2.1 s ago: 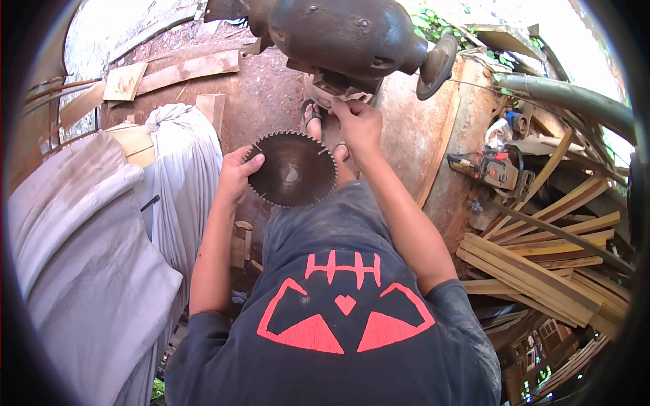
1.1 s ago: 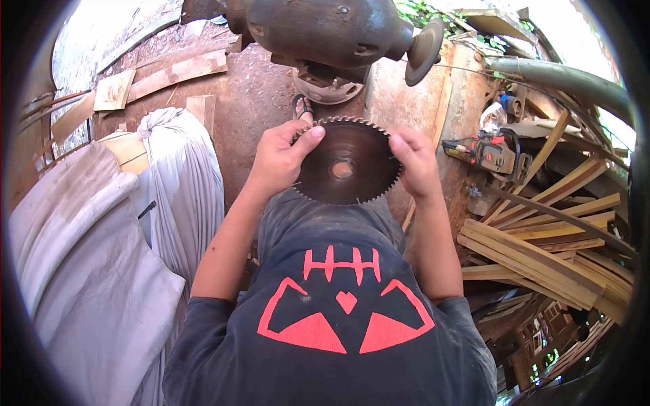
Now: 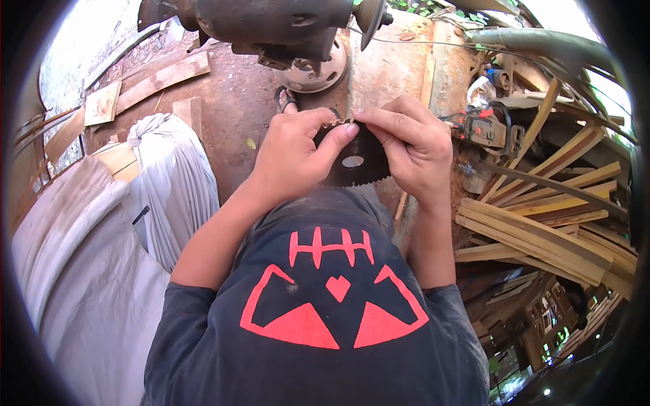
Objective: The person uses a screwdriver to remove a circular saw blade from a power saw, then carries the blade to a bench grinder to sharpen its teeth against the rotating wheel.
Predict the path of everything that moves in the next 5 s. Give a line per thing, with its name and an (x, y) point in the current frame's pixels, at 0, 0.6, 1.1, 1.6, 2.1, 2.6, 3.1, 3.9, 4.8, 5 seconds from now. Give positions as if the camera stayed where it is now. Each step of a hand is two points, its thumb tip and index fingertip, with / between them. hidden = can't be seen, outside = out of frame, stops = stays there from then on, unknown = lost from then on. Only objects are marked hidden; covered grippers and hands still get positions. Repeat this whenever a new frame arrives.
circular saw blade: (352, 158) (352, 164) (351, 149) (347, 144) (360, 162) (375, 171) (379, 175) (383, 186) (384, 199) (377, 187)
left hand: (352, 130)/(334, 136) (347, 126)/(330, 137) (344, 115)/(326, 128) (349, 139)/(325, 138) (348, 162)/(336, 156) (361, 174)/(353, 163) (359, 177)/(350, 167) (364, 175)/(352, 174) (371, 166)/(357, 169) (365, 148)/(353, 153)
right hand: (374, 123)/(364, 107) (376, 119)/(377, 116) (381, 108)/(384, 115) (385, 129)/(391, 135) (388, 159)/(400, 156) (394, 179)/(412, 164) (392, 184)/(412, 167) (408, 172)/(414, 174) (422, 163)/(424, 159) (417, 147)/(420, 141)

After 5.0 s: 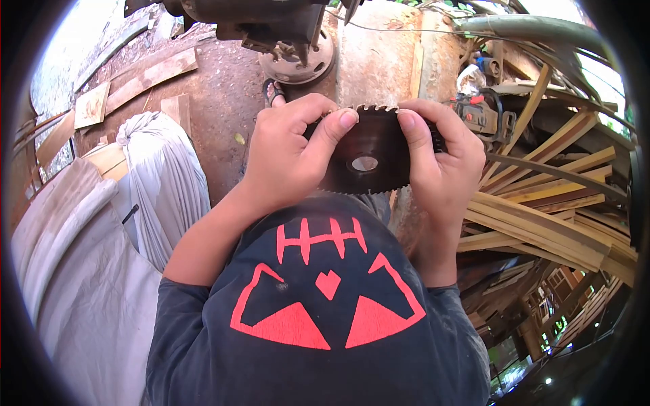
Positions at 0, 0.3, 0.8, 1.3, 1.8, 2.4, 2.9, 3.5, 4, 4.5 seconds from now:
circular saw blade: (365, 156) (351, 136) (346, 121) (345, 110) (347, 102) (349, 93) (352, 90) stops
left hand: (350, 113)/(337, 122) (333, 84)/(325, 102) (332, 72)/(322, 89) (328, 63)/(315, 70) (327, 60)/(278, 31) (330, 48)/(289, 21) (331, 44)/(301, 24) (330, 43)/(305, 30) (334, 43)/(308, 36) (333, 44)/(309, 34)
right hand: (406, 113)/(408, 107) (394, 96)/(397, 98) (390, 84)/(393, 88) (388, 73)/(391, 77) (389, 63)/(389, 61) (388, 52)/(390, 51) (388, 48)/(389, 48) (389, 44)/(390, 44) stops

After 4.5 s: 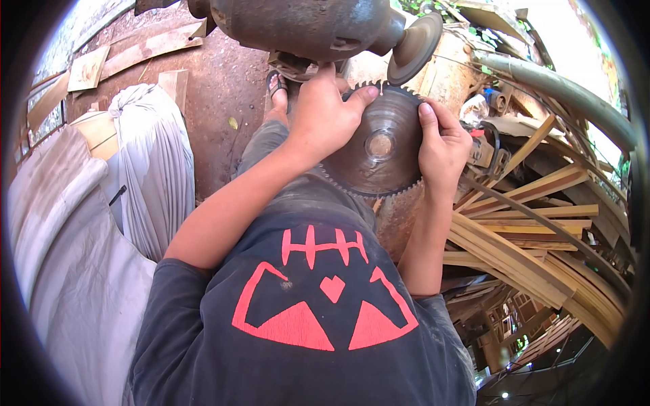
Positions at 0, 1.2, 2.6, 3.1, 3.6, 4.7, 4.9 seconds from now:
circular saw blade: (380, 142) (398, 210) (389, 246) (419, 239) (369, 172) (376, 142) (377, 141)
left hand: (370, 92)/(345, 69) (391, 147)/(370, 153) (380, 239)/(368, 228) (405, 236)/(398, 228) (374, 125)/(347, 129) (377, 93)/(342, 79) (378, 87)/(342, 82)
right hand: (424, 105)/(424, 99) (451, 208)/(455, 185) (403, 270)/(425, 252) (428, 241)/(460, 240) (411, 133)/(410, 145) (410, 95)/(415, 109) (411, 95)/(415, 107)

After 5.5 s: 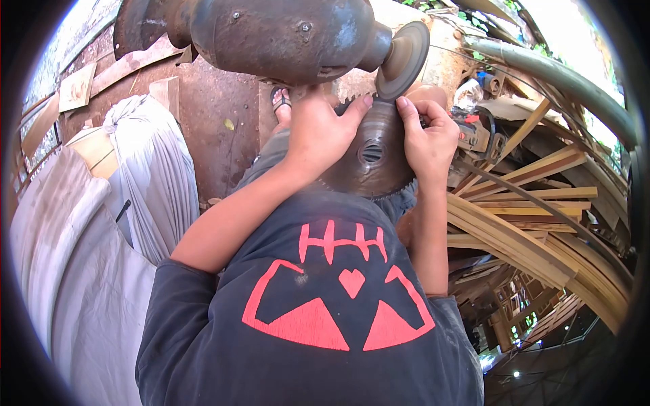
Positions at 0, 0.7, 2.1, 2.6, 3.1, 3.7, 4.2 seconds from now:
left hand: (368, 100)/(335, 117) (370, 100)/(340, 86) (371, 100)/(334, 72) stops

